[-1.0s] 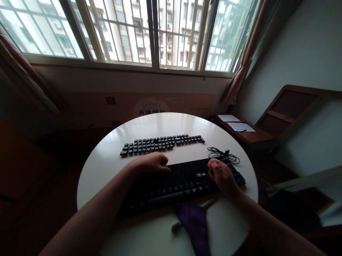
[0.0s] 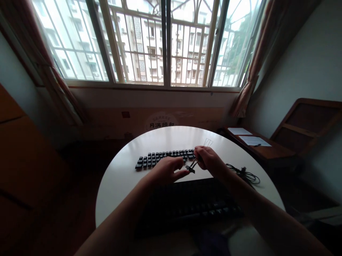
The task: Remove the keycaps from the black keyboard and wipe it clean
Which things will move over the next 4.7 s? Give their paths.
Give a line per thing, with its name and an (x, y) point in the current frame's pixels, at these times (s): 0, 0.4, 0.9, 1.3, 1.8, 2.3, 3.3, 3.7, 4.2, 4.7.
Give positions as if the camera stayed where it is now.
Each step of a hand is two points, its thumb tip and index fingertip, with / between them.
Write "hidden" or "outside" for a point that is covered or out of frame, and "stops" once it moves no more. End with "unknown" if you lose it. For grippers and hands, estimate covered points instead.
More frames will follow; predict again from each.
wire keycap puller: (200, 155) (204, 159) (206, 160) (202, 162) (200, 168) (197, 170) (202, 165) (203, 164) stops
wide black keycap: (190, 169) (199, 168) (199, 165) (192, 168) (193, 174) (191, 175) (190, 170) (192, 171) (192, 168) (192, 167)
left hand: (189, 172)/(179, 171) (183, 159)/(177, 171) (185, 161)/(177, 171) (193, 179)/(192, 159) (202, 187)/(199, 167) (205, 189)/(191, 171) (200, 179)/(193, 163) (201, 180)/(194, 164) (200, 176)/(194, 160) (196, 174)/(194, 162)
right hand: (194, 148)/(197, 157) (198, 153)/(203, 159) (200, 154)/(206, 158) (198, 155)/(202, 160) (193, 162)/(198, 167) (190, 162)/(194, 172) (200, 151)/(199, 163) (201, 150)/(201, 162) (205, 148)/(201, 161) (204, 147)/(202, 160)

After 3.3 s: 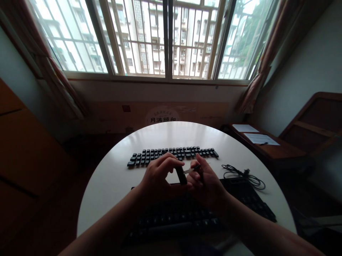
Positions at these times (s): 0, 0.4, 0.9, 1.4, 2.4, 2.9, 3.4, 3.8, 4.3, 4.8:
wire keycap puller: (197, 169) (198, 167) (199, 166) (198, 164) hidden hidden hidden hidden hidden (286, 178)
wide black keycap: (181, 175) (183, 176) (182, 172) (184, 170) (180, 159) (182, 160) (190, 166) (188, 160) (187, 161) (188, 158)
left hand: (191, 187)/(184, 168) (193, 188)/(185, 169) (192, 183)/(185, 164) (188, 179)/(187, 165) (181, 164)/(181, 147) (181, 165)/(181, 149) (173, 191)/(167, 191) (171, 192)/(166, 191) (172, 189)/(166, 188) (172, 190)/(165, 191)
right hand: (195, 152)/(193, 166) (197, 151)/(195, 165) (200, 149)/(196, 163) (199, 148)/(197, 163) (191, 162)/(184, 160) (188, 165)/(184, 161) (192, 166)/(189, 165) (189, 162)/(188, 161) (189, 160)/(186, 157) (278, 169)/(253, 176)

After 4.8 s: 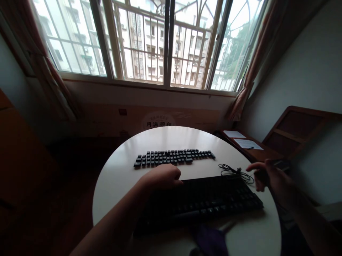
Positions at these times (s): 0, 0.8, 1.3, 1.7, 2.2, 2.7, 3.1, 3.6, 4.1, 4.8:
wire keycap puller: (270, 169) (252, 176) (248, 177) (245, 182) (257, 179) (246, 176) (249, 183) (251, 178) (250, 184) (254, 184)
right hand: (264, 162)/(246, 170) (246, 172)/(245, 180) (244, 174)/(243, 182) (241, 179)/(239, 185) (251, 176)/(248, 184) (241, 174)/(241, 182) (244, 180)/(243, 187) (246, 176)/(244, 183) (244, 181)/(243, 188) (248, 181)/(245, 188)

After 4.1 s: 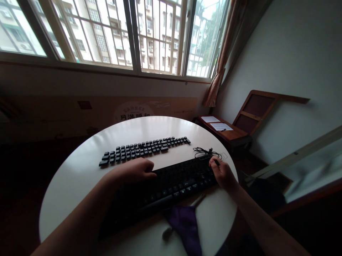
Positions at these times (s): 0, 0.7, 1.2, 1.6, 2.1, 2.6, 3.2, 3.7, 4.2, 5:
wire keycap puller: (216, 163) (219, 162) (222, 156) (171, 140) (175, 156) (180, 150) (164, 157) hidden hidden hidden
small black keycap: hidden hidden (210, 166) (154, 147) (158, 146) (159, 148) (161, 152) (176, 138) (172, 148) (170, 149)
left hand: (155, 176)/(146, 177) (155, 177)/(146, 177) (157, 176)/(147, 176) (159, 159)/(154, 162) (160, 156)/(159, 159) (159, 153)/(155, 161) (161, 157)/(161, 163) (160, 164)/(155, 168) (159, 173)/(153, 175) (158, 175)/(153, 177)
right hand: (211, 161)/(211, 167) (214, 161)/(213, 167) (215, 152)/(215, 159) (164, 143)/(163, 149) (166, 157)/(161, 160) (170, 146)/(170, 151) (160, 159)/(155, 155) (174, 144)/(172, 141) (174, 153)/(170, 149) (172, 149)/(169, 148)

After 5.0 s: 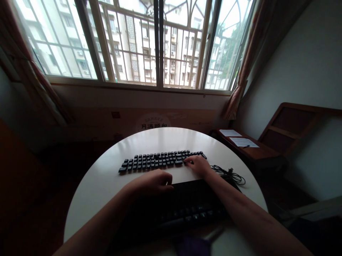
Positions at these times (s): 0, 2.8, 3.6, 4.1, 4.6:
wire keycap puller: hidden (241, 179) (255, 184) (210, 151) (184, 166)
small black keycap: hidden hidden (238, 189) (197, 159) (174, 166)
left hand: (172, 190)/(167, 190) (172, 190)/(164, 189) (173, 191)/(164, 189) (176, 183)/(166, 184) (175, 173)/(175, 174)
right hand: (187, 163)/(184, 161) (235, 178)/(236, 187) (249, 178)/(248, 185) (206, 145)/(202, 154) (179, 165)/(176, 171)

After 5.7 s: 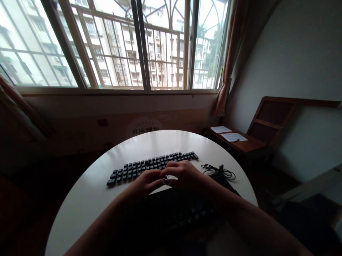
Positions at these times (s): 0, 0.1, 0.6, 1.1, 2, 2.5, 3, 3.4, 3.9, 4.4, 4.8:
wire keycap puller: (170, 179) (171, 176) hidden hidden hidden (255, 180) (243, 176) (236, 174) (234, 174) (232, 181) (248, 181)
small black keycap: (162, 176) (164, 174) (183, 165) stops
left hand: (167, 180)/(166, 183) (167, 178)/(168, 180) (167, 194)/(169, 192) (166, 196)/(169, 192) (165, 196)/(169, 193) (168, 193)/(168, 192) stops
right hand: (164, 182)/(161, 178) (168, 174)/(166, 169) (185, 168)/(183, 166) (185, 166)/(182, 164) (199, 137)/(192, 140) (246, 171)/(232, 171) (234, 170)/(234, 178) (228, 167)/(230, 175) (227, 167)/(229, 176) (227, 178)/(227, 186) (242, 173)/(240, 182)

